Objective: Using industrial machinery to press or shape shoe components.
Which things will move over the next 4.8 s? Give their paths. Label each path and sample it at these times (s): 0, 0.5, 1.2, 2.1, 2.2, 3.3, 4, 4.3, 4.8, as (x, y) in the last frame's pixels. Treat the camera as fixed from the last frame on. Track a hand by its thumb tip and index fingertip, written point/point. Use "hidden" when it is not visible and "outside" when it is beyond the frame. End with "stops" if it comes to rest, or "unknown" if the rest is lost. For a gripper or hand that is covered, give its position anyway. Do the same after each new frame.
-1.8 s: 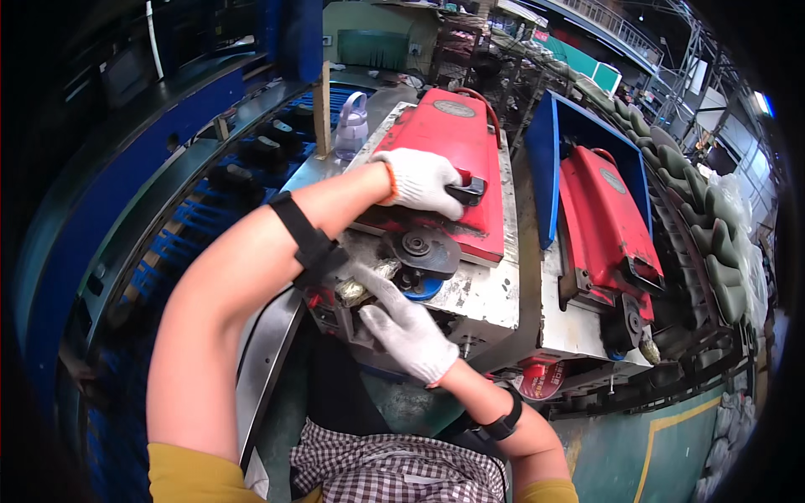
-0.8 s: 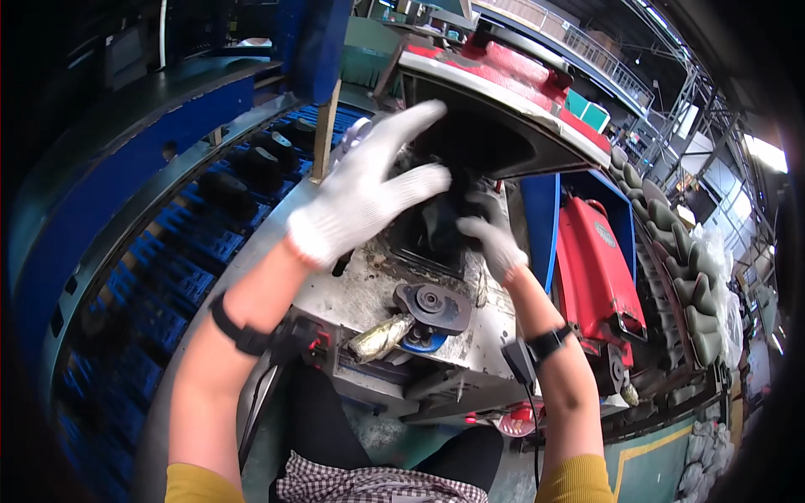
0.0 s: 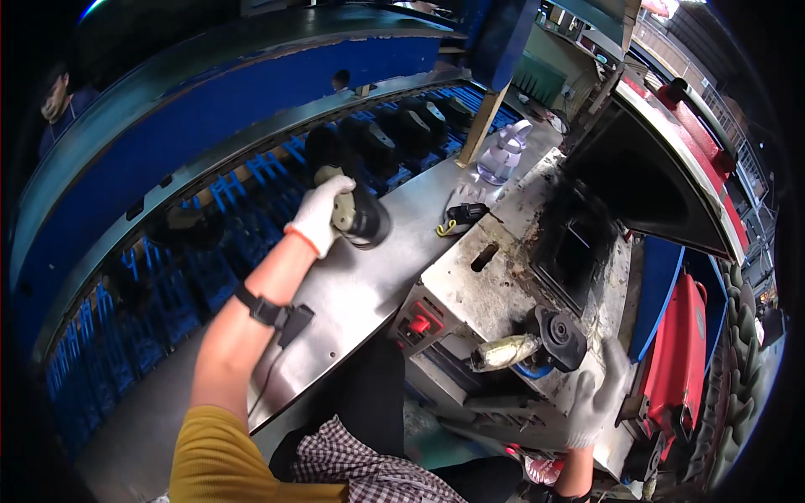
red press lid with black handle: (673, 170) (673, 170) (673, 170) (673, 170) (673, 170) (680, 177) (623, 241) (620, 258) (610, 263)
cam latch with tape-wrapped handle: (507, 352) (507, 352) (507, 352) (507, 352) (507, 352) (507, 352) (507, 352) (504, 353) (565, 384)
black shoe on green last: (352, 207) (302, 165) (325, 165) (325, 165) hidden hidden hidden hidden hidden
black shoe on green last: (185, 226) (185, 226) (178, 223) (320, 241) (478, 255) (595, 240) hidden hidden hidden
left hand: (347, 182)/(346, 181) (315, 152)/(297, 169) (174, 200)/(151, 239) (246, 239)/(280, 228) (364, 227)/(405, 223) (712, 126)/(713, 95) (673, 258)/(643, 241) (616, 305)/(598, 290) (598, 318)/(574, 301)
right hand: (586, 372)/(611, 342) (563, 392)/(585, 361) (559, 381)/(583, 353) (540, 359)/(559, 314) (499, 293)/(541, 227) (564, 229)/(581, 222) (468, 386)/(454, 356) (495, 358)/(458, 317) (581, 399)/(550, 372)

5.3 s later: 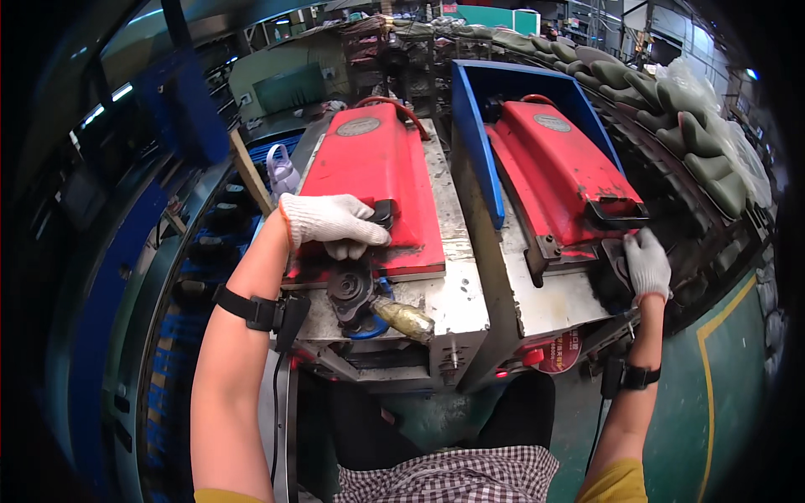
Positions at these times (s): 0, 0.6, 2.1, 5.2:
left hand: (383, 235)/(374, 246) (387, 219)/(376, 237) stops

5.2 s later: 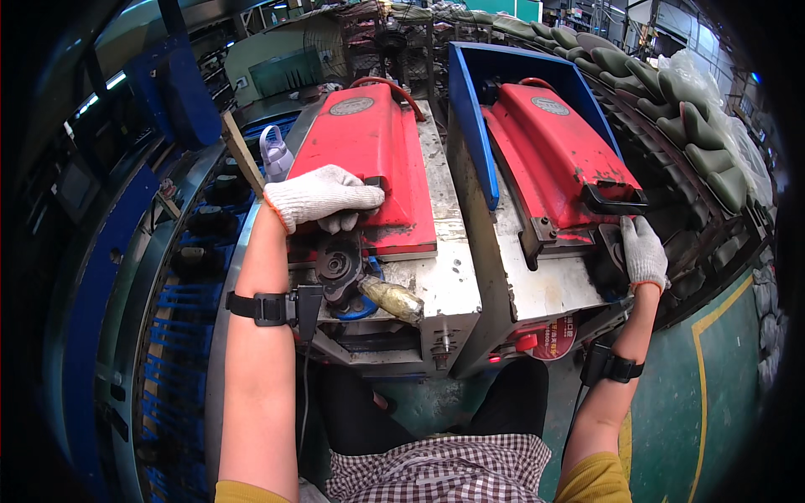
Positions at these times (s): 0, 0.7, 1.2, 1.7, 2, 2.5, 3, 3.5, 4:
red press lid with black handle: (562, 157) (562, 157) (562, 157) (562, 157) (562, 157) (562, 157) (562, 157) (562, 157) (584, 148)
cam latch with tape-wrapped handle: hidden hidden hidden hidden hidden hidden (636, 271) (633, 281) (609, 305)
left hand: (379, 196)/(367, 215) (379, 196)/(367, 214) (379, 196)/(367, 214) (380, 196)/(367, 214) (380, 196)/(367, 214) (380, 194)/(367, 212) (371, 184)/(352, 175) (569, 229)/(569, 184) (587, 211)/(592, 166)

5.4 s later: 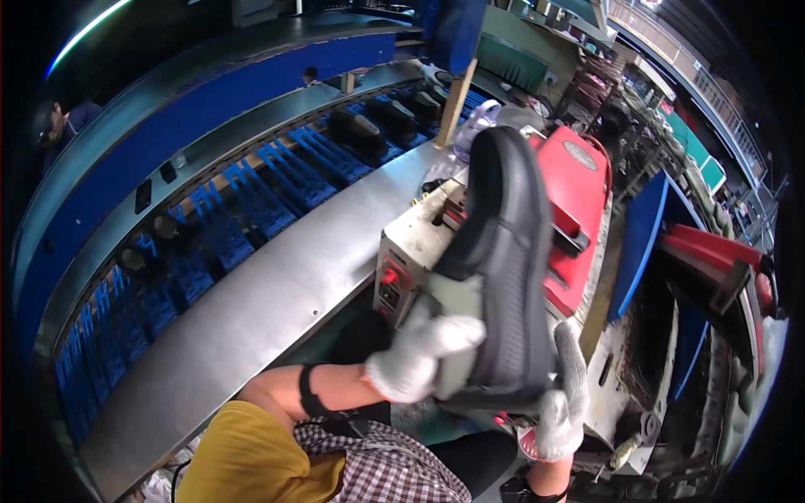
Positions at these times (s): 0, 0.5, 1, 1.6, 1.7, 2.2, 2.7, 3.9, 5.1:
red press lid with black handle: (717, 270) (717, 270) (717, 270) (717, 270) (717, 270) (717, 270) (717, 270) (724, 333) (701, 313)
black shoe on green last: (497, 270) (326, 165) (314, 156) (314, 156) (314, 156) (314, 156) (314, 156) hidden hidden
black shoe on green last: (174, 234) (174, 234) (174, 234) (178, 239) (169, 241) (253, 215) (622, 327) (682, 362) hidden
left hand: (472, 322)/(477, 280) (333, 150)/(324, 148) (300, 175)/(275, 167) (173, 220)/(169, 230) (168, 228)/(174, 230) (214, 244)/(244, 216) (597, 361)/(597, 279) (736, 321)/(754, 298) (644, 394)/(674, 385)
right hand: (546, 390)/(570, 329) (525, 342)/(549, 326) (531, 342)/(555, 328) (530, 341)/(556, 333) (526, 341)/(550, 332) (518, 341)/(541, 323) (616, 390)/(639, 339) (621, 429)/(640, 406) (662, 401)/(676, 388)

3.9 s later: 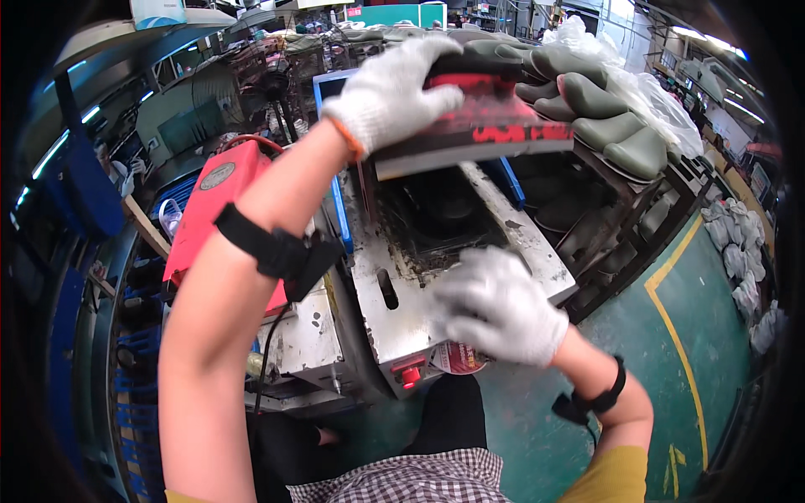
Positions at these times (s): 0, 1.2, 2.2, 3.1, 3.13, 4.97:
red press lid with black handle: (472, 113) (422, 158) (412, 175) stops
left hand: (451, 93)/(451, 48) (445, 267)/(472, 220) (248, 304)/(239, 302) (247, 305)/(238, 307) (247, 306)/(238, 308) (255, 308)/(252, 308)
right hand: (453, 325)/(443, 288) (489, 237)/(484, 214) (508, 255)/(515, 248) stops

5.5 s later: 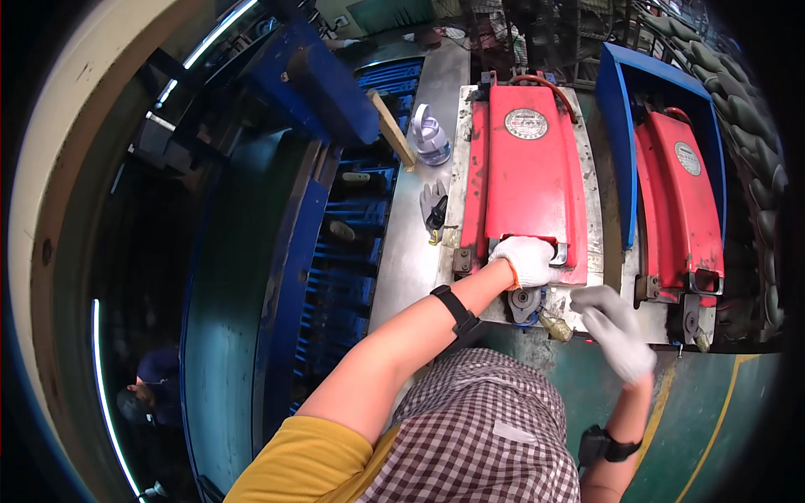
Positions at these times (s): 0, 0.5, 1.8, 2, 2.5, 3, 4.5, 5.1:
cam latch with tape-wrapped handle: (555, 326) (514, 342) (493, 332) stops
black shoe on green last: hidden hidden (512, 198) (467, 236) (359, 284) (333, 266) (333, 266) hidden
black shoe on green last: hidden hidden hidden hidden hidden hidden (467, 241) (524, 179)
left hand: (558, 277)/(539, 266) (559, 277)/(540, 265) (472, 250)/(466, 223) (438, 249)/(463, 241) (351, 261)/(353, 264) (330, 302)/(312, 308) (436, 281)/(434, 256) (483, 94)/(461, 21)
right hand: (583, 321)/(580, 311) (506, 323)/(506, 338) (532, 214)/(545, 185) (493, 264)/(495, 231) (518, 284)/(519, 273) (519, 284)/(520, 275) (469, 260)/(489, 226) (506, 207)/(521, 176)

